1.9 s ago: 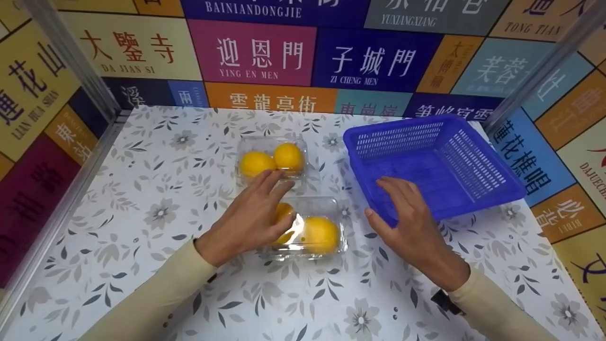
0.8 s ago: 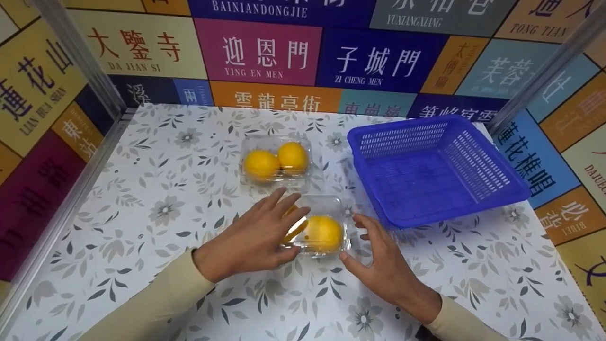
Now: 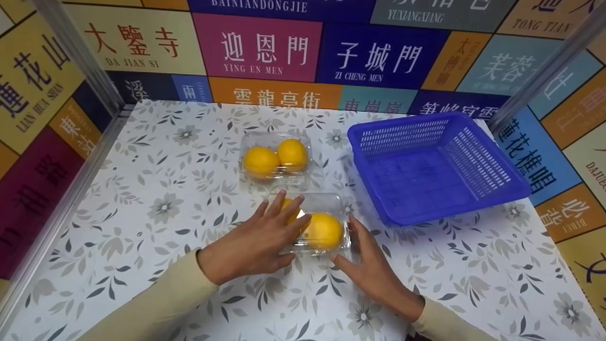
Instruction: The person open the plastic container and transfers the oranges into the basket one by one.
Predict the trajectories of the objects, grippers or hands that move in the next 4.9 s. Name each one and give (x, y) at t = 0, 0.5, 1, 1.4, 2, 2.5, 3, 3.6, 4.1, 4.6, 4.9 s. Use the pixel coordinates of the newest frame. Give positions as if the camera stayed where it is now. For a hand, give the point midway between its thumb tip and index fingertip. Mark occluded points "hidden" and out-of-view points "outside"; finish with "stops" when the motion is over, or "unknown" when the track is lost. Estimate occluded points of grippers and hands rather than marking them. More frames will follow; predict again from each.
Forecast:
right hand: (347, 230) (338, 235) stops

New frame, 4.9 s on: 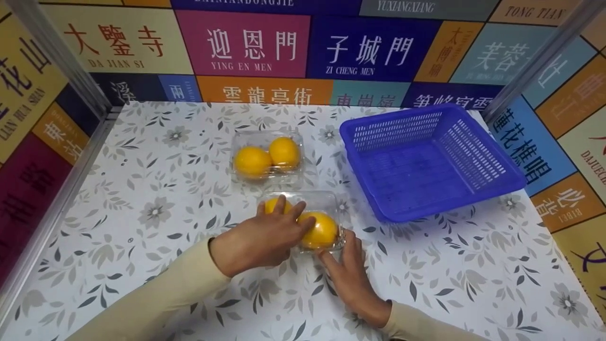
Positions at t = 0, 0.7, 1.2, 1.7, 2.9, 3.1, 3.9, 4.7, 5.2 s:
left hand: (306, 227) (305, 228) (302, 198) (291, 162) (256, 138) (254, 140) (247, 169) (256, 199) (259, 210)

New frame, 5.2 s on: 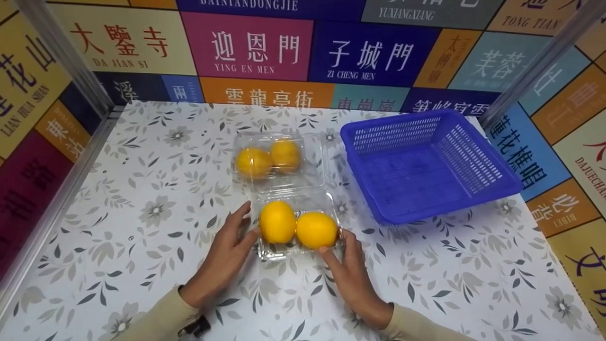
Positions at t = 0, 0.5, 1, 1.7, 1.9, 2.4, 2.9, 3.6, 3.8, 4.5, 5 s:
left hand: (260, 210) (266, 219) stops
right hand: (333, 234) (333, 234) (332, 234) (337, 225) (334, 226) (324, 227) (311, 222) (300, 219) (297, 218) (286, 220) (282, 219)

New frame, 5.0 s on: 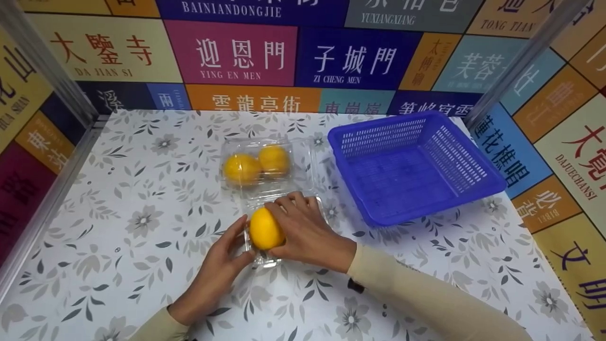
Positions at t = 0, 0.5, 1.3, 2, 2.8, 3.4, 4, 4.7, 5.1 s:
orange: (267, 228) (267, 228) (266, 214) (289, 195) (314, 180) (328, 173) (338, 163) (352, 151) (356, 148)
right hand: (272, 225) (271, 225) (273, 210) (295, 191) (320, 177) (333, 168) (345, 158) (358, 145) (362, 143)

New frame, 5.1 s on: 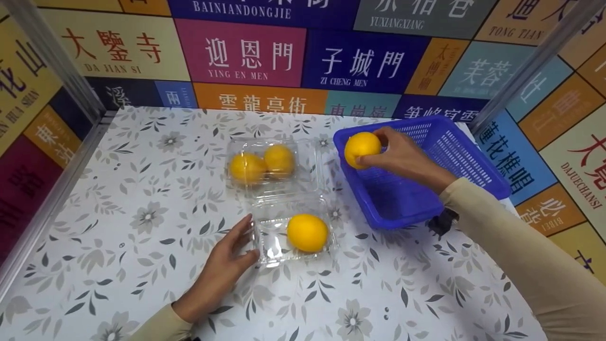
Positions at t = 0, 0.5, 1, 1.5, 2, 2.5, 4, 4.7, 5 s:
orange: (363, 151) (368, 153) (368, 160) (369, 168) (393, 191) stops
right hand: (368, 145) (373, 149) (372, 161) (373, 169) (367, 145) (346, 151) (306, 232) stops

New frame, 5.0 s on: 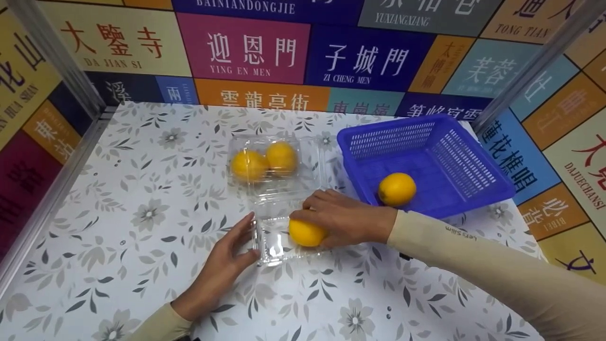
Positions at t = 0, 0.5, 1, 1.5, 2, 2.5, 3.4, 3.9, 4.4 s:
orange: (308, 229) (307, 229) (307, 225) (312, 218) (318, 206) (323, 198) (344, 164) (361, 145) (373, 136)
right hand: (306, 231) (305, 231) (306, 227) (311, 220) (320, 206) (326, 196) (347, 161) (364, 140) (375, 131)

